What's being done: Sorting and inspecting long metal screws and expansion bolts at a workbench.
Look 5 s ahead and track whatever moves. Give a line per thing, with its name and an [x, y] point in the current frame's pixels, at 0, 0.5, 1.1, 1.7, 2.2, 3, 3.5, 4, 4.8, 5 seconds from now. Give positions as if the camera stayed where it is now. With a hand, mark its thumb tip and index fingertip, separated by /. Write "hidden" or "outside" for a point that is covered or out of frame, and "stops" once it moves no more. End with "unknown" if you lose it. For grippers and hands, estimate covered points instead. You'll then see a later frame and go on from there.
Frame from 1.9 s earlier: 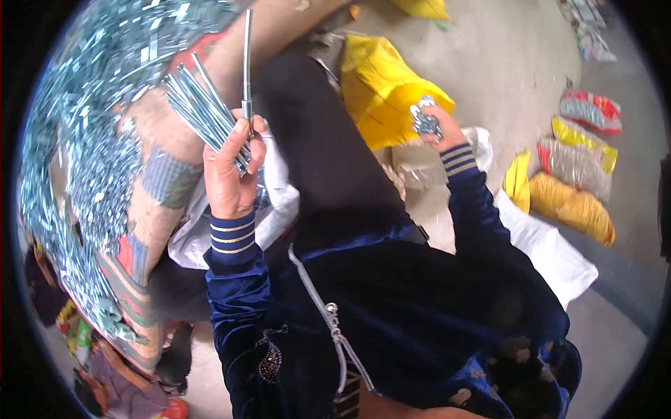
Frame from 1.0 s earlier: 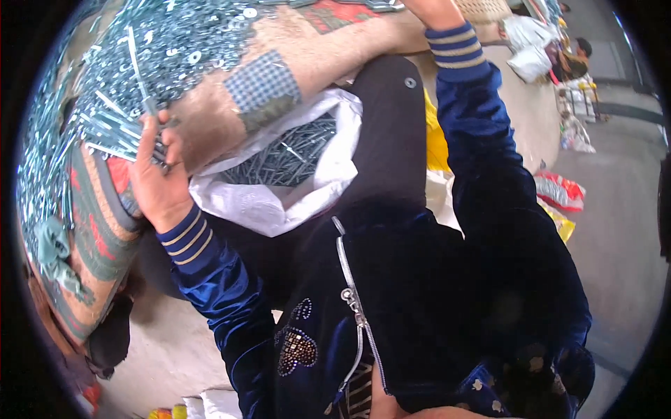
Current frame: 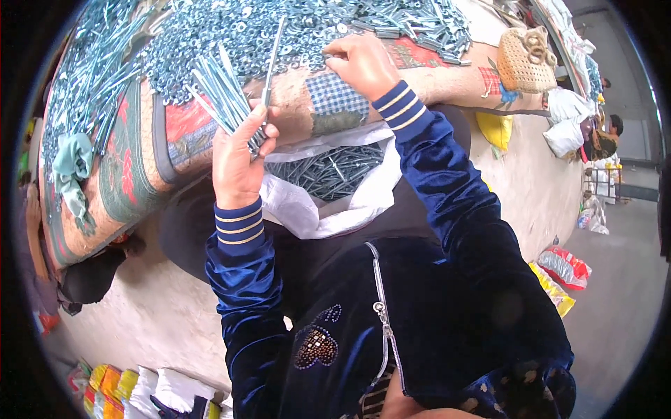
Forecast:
bunch of long metal bolts: [229, 100] [238, 109] [250, 111] [223, 115] [240, 111] [261, 110] [259, 112] [267, 113] [272, 118] [283, 121]
long expansion bolt: [270, 69] [289, 80] [303, 87] [267, 77] [294, 84] [323, 94] [321, 97] [322, 96] hidden hidden
short metal sleeve: hidden hidden hidden hidden hidden hidden hidden hidden [322, 48] [316, 63]
small metal washer: [385, 70] [334, 41] [320, 40] [272, 55] [281, 114] [307, 116] [306, 113] hidden hidden hidden
small metal nut: hidden hidden hidden hidden [316, 36] [329, 86] [318, 99] hidden hidden hidden
left hand: [258, 109]/[259, 103] [270, 122]/[273, 117] [283, 129]/[285, 126] [258, 123]/[262, 117] [273, 129]/[278, 125] [298, 134]/[298, 129] [296, 136]/[294, 133] [303, 141]/[297, 137] [298, 142]/[295, 148] [305, 147]/[301, 152]
right hand: [329, 59]/[328, 49] [340, 46]/[337, 42] [331, 42]/[322, 32] [290, 54]/[291, 48] [327, 38]/[316, 28] [321, 84]/[322, 86] [317, 76]/[307, 78] [302, 113]/[302, 113] [331, 45]/[318, 41] [329, 53]/[313, 48]

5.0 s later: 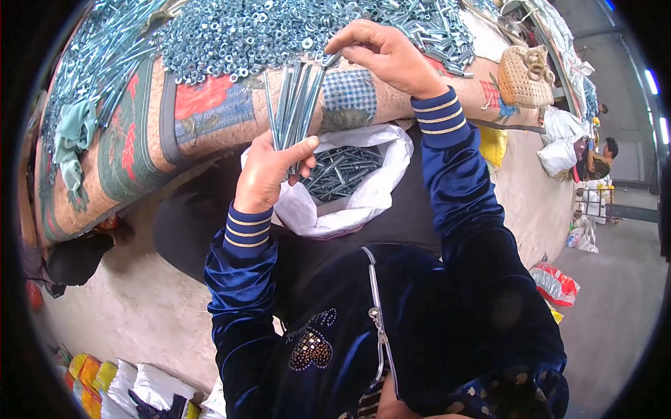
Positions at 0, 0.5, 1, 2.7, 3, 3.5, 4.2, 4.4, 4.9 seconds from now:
bunch of long metal bolts: [294, 112] [279, 109] [229, 109] [251, 110] [225, 112] [244, 110] [244, 112] [244, 112] [255, 112]
long expansion bolt: hidden hidden hidden [288, 89] [249, 63] [277, 70] [279, 75] [281, 76] [296, 81]
short metal sleeve: [332, 59] [347, 46] [311, 123] hidden [251, 98] [272, 102] [271, 107] [272, 108] [283, 112]
left hand: [313, 139]/[308, 145] [299, 127]/[306, 131] [266, 113]/[267, 109] [281, 123]/[282, 125] [251, 115]/[261, 111] [270, 119]/[276, 116] [272, 122]/[276, 123] [272, 123]/[277, 124] [281, 125]/[279, 135]
right hand: [345, 50]/[331, 45] [357, 42]/[351, 39] [328, 122]/[319, 119] [288, 98]/[288, 103] [310, 44]/[315, 35] [353, 54]/[351, 46] [372, 63]/[372, 58] [376, 65]/[375, 59] [372, 56]/[373, 49]

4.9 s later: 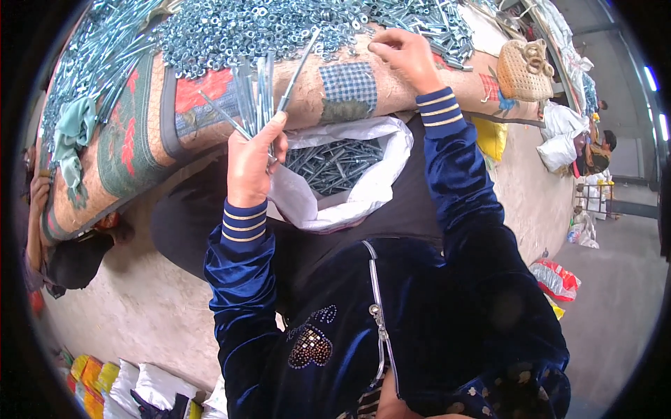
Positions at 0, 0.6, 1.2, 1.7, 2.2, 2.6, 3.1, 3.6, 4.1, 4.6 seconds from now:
bunch of long metal bolts: [256, 105] [271, 109] [269, 107] [268, 101] [268, 99] [278, 101] [297, 105] [270, 101] [281, 105] [292, 109]
long expansion bolt: [297, 73] [319, 78] [318, 82] [327, 82] [322, 78] [330, 78] [344, 81] hidden hidden hidden
short metal sleeve: [283, 104] [301, 109] [299, 109] [304, 107] [300, 103] [309, 102] [320, 106] hidden hidden hidden
short metal sleeve: hidden hidden hidden hidden hidden hidden hidden hidden [384, 36] [348, 63]
small metal nut: hidden hidden [346, 41] [330, 79] [323, 76] hidden hidden hidden hidden hidden
left hand: [282, 117]/[279, 127] [298, 124]/[296, 130] [295, 123]/[292, 132] [299, 120]/[300, 128] [295, 117]/[296, 120] [304, 117]/[304, 124] [314, 120]/[312, 121] [293, 113]/[298, 116] [300, 117]/[306, 120] [312, 129]/[313, 134]
right hand: [372, 49]/[373, 42] [355, 46]/[352, 36] [356, 42]/[349, 36] [331, 62]/[321, 62] [329, 48]/[318, 62] [335, 66]/[331, 62] [330, 93]/[330, 93] [400, 52]/[400, 46] [384, 34]/[382, 36] [355, 59]/[343, 51]

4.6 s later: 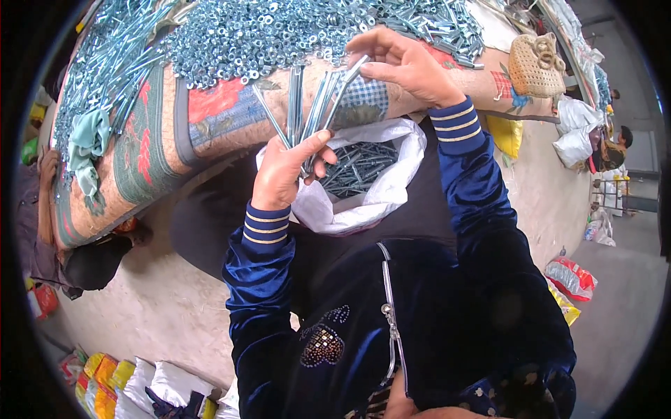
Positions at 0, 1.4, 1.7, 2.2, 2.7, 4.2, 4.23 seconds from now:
bunch of long metal bolts: [304, 115] [274, 114] [277, 113] [281, 117] [287, 116] [279, 111] [277, 110]
long expansion bolt: [337, 102] [301, 103] [305, 99] [313, 104] [321, 107] [337, 86] [335, 87]
short metal sleeve: [356, 68] [293, 151] [295, 150] hidden hidden [318, 110] [316, 111]
small metal nut: hidden hidden hidden hidden [333, 68] [339, 83] [338, 84]
left hand: [324, 135]/[325, 139] [297, 121]/[300, 125] [300, 121]/[301, 123] [305, 124]/[305, 126] [312, 128]/[311, 128] [307, 122]/[311, 127] [307, 122]/[311, 127]
right hand: [364, 64]/[351, 57] [371, 42]/[376, 40] [378, 38]/[382, 31] [381, 33]/[385, 36] [335, 74]/[329, 62] [344, 65]/[330, 68] [343, 69]/[333, 73]

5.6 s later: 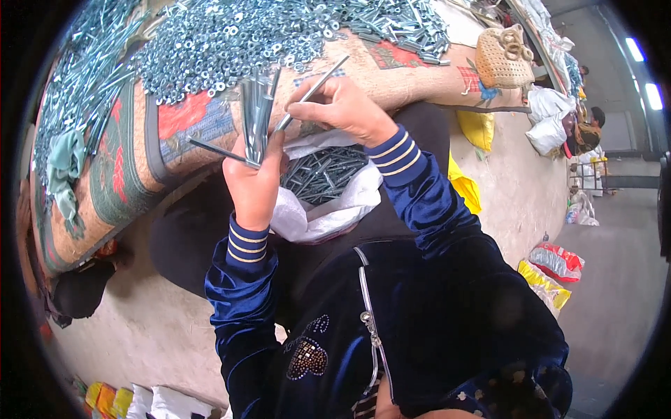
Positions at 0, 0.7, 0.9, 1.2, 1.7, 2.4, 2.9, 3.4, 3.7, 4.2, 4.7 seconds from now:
bunch of long metal bolts: [256, 124] [254, 124] [262, 123] [260, 126] [242, 129] [249, 125] [249, 126] [233, 126] [226, 128] [244, 126] [237, 122]
long expansion bolt: hidden [277, 114] [293, 117] [293, 120] [277, 118] [280, 115] [283, 117] [266, 110] [257, 111] [280, 115] [296, 105]
short metal sleeve: hidden [342, 45] [323, 66] [320, 72] [265, 158] [268, 158] [264, 156] [259, 154] [252, 155] [267, 141] [283, 127]
small metal nut: hidden hidden hidden hidden hidden hidden hidden hidden hidden [300, 78] [300, 98]
left hand: [281, 136]/[280, 139] [276, 130]/[279, 134] [287, 135]/[289, 137] [287, 137]/[288, 140] [264, 129]/[270, 132] [272, 129]/[273, 133] [276, 133]/[274, 133] [263, 127]/[263, 129] [254, 129]/[253, 128] [272, 132]/[272, 131] [263, 125]/[268, 131]
right hand: [292, 108]/[292, 110] [347, 49]/[343, 38] [333, 62]/[326, 55] [329, 68]/[324, 60] [306, 88]/[302, 84] [332, 50]/[334, 47] [317, 63]/[315, 61] [284, 70]/[278, 57] [275, 66]/[274, 61] [308, 77]/[302, 70] [296, 98]/[291, 93]

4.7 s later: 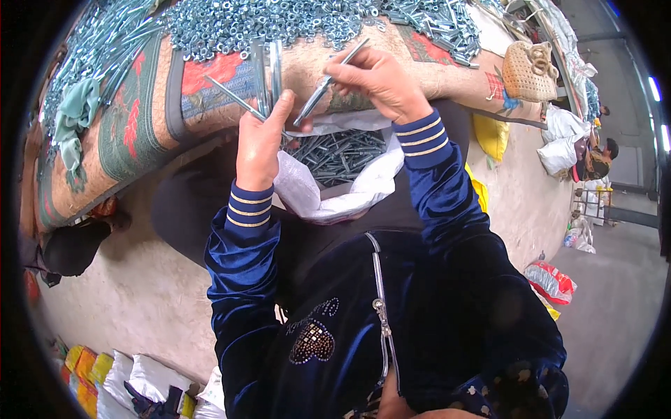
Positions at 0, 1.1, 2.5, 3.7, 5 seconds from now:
bunch of long metal bolts: [266, 89] [279, 87] [282, 96] [275, 93] [282, 97]
long expansion bolt: [330, 81] [341, 72] hidden hidden hidden
small metal nut: [335, 74] [347, 65] hidden hidden hidden
left hand: [293, 95]/[297, 103] [310, 109]/[308, 108] [304, 102]/[308, 107] [300, 102]/[301, 106] [309, 102]/[310, 107]
right hand: [332, 74]/[326, 69] [348, 55]/[340, 60] [379, 29]/[376, 24] [380, 30]/[388, 28] [344, 65]/[343, 55]

